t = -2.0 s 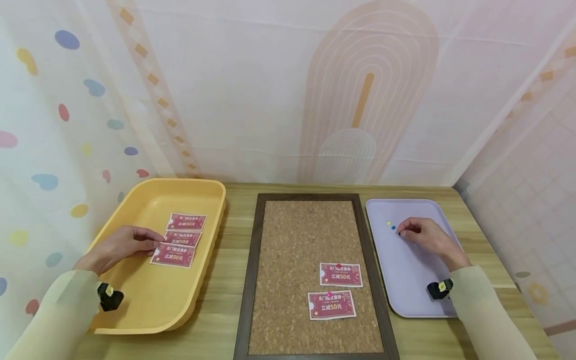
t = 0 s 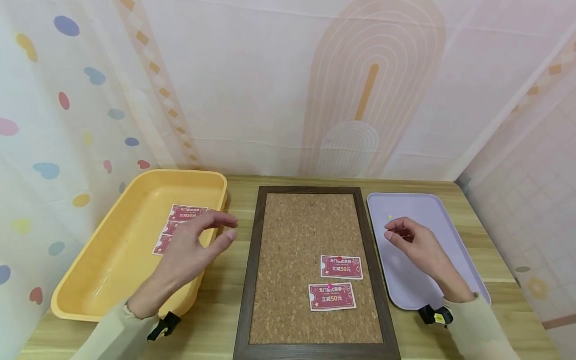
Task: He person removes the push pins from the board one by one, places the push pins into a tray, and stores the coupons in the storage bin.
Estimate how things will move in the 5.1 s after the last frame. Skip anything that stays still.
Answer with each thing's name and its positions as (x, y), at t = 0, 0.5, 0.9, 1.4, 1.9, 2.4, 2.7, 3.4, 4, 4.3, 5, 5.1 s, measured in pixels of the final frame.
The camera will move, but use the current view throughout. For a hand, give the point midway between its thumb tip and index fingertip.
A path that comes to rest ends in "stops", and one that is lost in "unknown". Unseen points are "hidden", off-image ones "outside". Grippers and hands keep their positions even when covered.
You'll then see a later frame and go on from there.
left hand: (225, 227) (264, 242) (282, 249) (296, 252) (304, 255) (308, 255) (309, 258) (316, 251) (314, 256) stops
right hand: (372, 231) (356, 240) (347, 245) (337, 250) (329, 254) stops

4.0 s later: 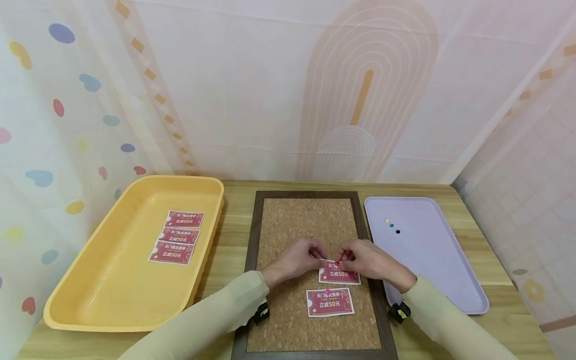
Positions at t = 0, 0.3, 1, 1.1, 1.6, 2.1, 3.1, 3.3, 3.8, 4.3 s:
pink coupon: (339, 273) (339, 273) (339, 273) (340, 273) (340, 273) (340, 273) (340, 274) (338, 275) (335, 265) (324, 260)
red push pin: (337, 263) (337, 263) (338, 263) (338, 263) (337, 263) (338, 263) (340, 264) (340, 261) (341, 251) (346, 244)
left hand: (311, 260) (312, 261) (312, 261) (312, 261) (311, 262) (311, 262) (311, 261) (310, 262) (306, 251) (295, 246)
right hand: (324, 263) (324, 263) (325, 263) (325, 263) (325, 262) (325, 263) (328, 263) (328, 261) (329, 250) (332, 243)

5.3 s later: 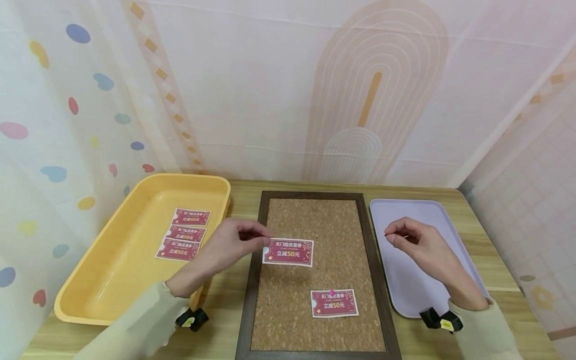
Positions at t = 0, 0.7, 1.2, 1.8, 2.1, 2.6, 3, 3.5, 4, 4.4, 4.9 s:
pink coupon: (288, 252) (245, 246) (217, 245) (190, 245) (181, 244) (177, 252) (176, 254) (175, 257) stops
red push pin: (386, 235) (402, 230) (413, 230) (417, 232) (414, 236) (409, 241) stops
left hand: (258, 240) (216, 235) (188, 232) (163, 233) (153, 233) (153, 238) (153, 241) (153, 244) (152, 247) (144, 235) (159, 214)
right hand: (372, 235) (390, 230) (399, 230) (402, 231) (401, 235) (395, 240) (395, 242) (393, 242) stops

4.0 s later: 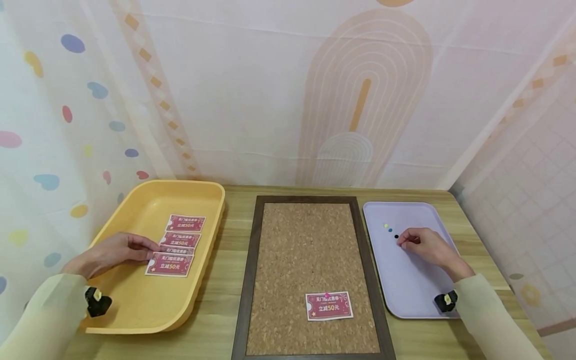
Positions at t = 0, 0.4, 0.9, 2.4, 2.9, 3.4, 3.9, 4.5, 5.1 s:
left hand: (146, 253) (139, 241) (153, 220) (266, 267) (288, 287) (298, 295) (298, 299) (297, 302) (300, 297)
right hand: (386, 243) (387, 243) (385, 240) (347, 265) (334, 275) (323, 285) (315, 292) stops

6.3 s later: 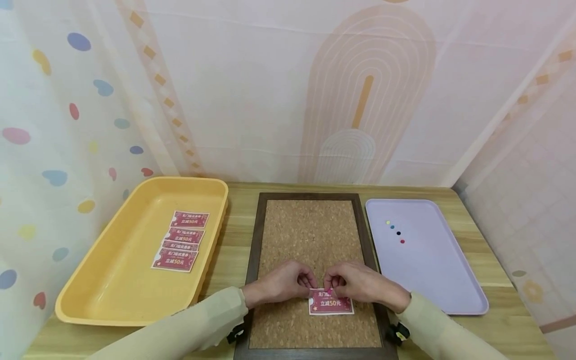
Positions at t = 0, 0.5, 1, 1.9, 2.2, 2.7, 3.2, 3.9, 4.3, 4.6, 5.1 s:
pink coupon: (331, 301) (331, 301) (331, 302) (331, 301) (330, 302) (325, 292) (309, 269) (258, 250) (227, 244) (207, 244) (185, 245)
pink push pin: (328, 290) (329, 290) (329, 291) (329, 291) (331, 293) (348, 271) (370, 255) (393, 244) (401, 242) (404, 241) (409, 242)
left hand: (301, 291) (300, 291) (300, 291) (300, 289) (301, 289) (297, 278) (279, 256) (228, 238) (197, 232) (177, 233) (158, 233)
right hand: (316, 290) (318, 290) (318, 290) (317, 290) (319, 290) (335, 269) (358, 254) (380, 244) (388, 242) (391, 240) (396, 242)

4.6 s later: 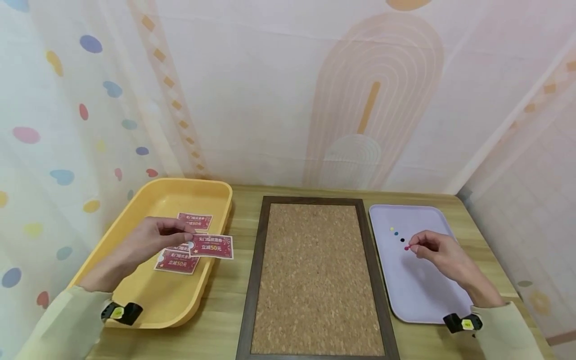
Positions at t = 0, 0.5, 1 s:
pink coupon: (211, 246) (189, 246) (181, 253)
left hand: (181, 234) (162, 234) (155, 240)

